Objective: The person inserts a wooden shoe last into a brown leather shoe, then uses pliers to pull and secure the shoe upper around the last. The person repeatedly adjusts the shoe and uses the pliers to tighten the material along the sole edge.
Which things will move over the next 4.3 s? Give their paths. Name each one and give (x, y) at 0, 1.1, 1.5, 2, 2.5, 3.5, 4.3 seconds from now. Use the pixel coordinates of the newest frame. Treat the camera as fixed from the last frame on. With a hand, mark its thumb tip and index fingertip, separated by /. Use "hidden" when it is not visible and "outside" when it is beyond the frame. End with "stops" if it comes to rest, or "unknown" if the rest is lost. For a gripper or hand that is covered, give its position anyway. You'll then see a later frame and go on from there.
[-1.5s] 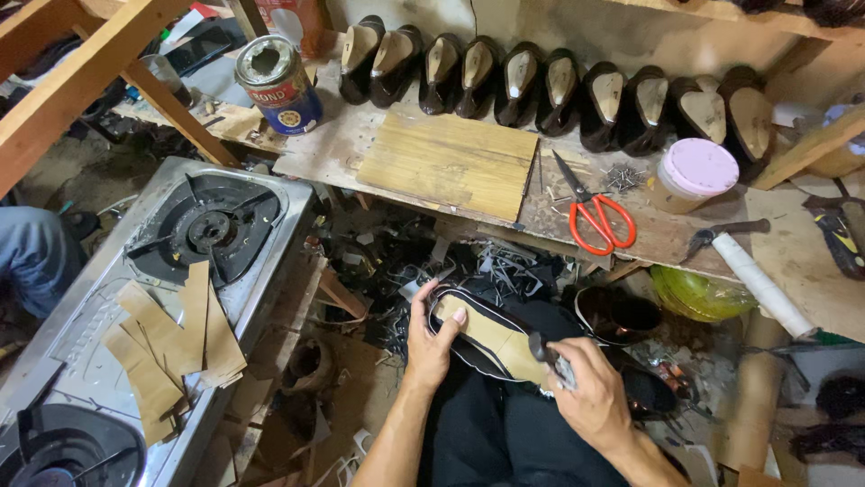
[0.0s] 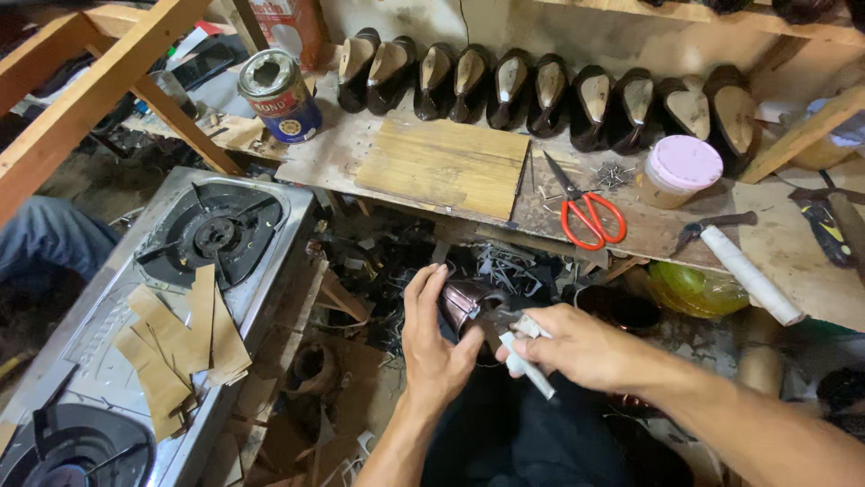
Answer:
brown leather shoe on wooden last: (466, 308) (461, 333) (487, 334) (485, 330) (475, 327) (456, 335) (470, 303)
pliers with white wrapped handles: (522, 345) (538, 350) (572, 368) (564, 370) (550, 368) (514, 364) (553, 343)
left hand: (472, 326)/(441, 267) (452, 321)/(419, 271) (444, 308)/(418, 257) (434, 288)/(431, 249) (425, 294)/(418, 257) (457, 345)/(442, 289) (459, 348)/(455, 295)
right hand: (517, 346)/(507, 356) (528, 352)/(517, 350) (562, 375)/(541, 341) (536, 393)/(538, 345) (523, 383)/(527, 347) (509, 370)/(491, 377) (549, 338)/(522, 325)

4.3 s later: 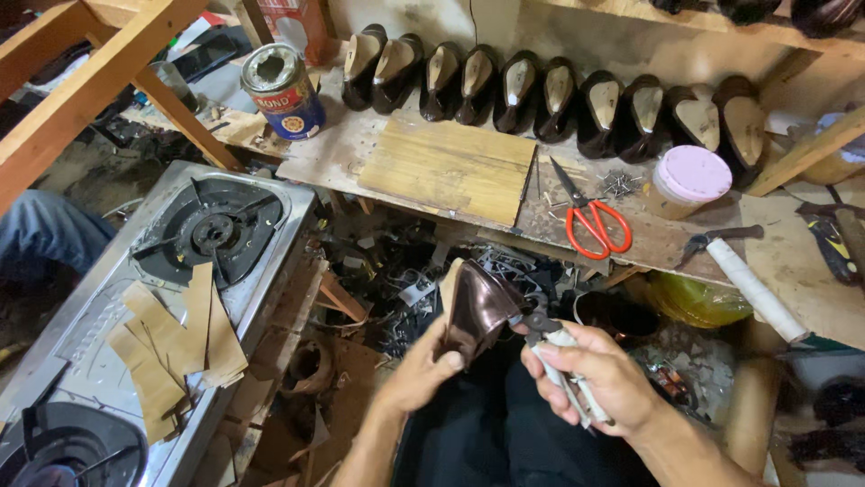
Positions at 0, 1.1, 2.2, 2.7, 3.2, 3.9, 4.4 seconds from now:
brown leather shoe on wooden last: (473, 311) (212, 352) (311, 324) (506, 349) (506, 340) (514, 342) (521, 344)
pliers with white wrapped handles: (557, 354) (525, 303) (529, 340) (522, 420) (502, 397) (504, 395) (510, 397)
left hand: (461, 357)/(457, 301) (249, 421)/(212, 396) (306, 398)/(283, 338) (462, 392)/(462, 343) (471, 392)/(469, 343) (478, 364)/(489, 340) (485, 368)/(495, 344)
right hand: (553, 350)/(526, 336) (519, 300)/(509, 292) (519, 351)/(519, 347) (526, 435)/(511, 419) (518, 422)/(503, 376) (519, 414)/(512, 369) (524, 418)/(519, 378)

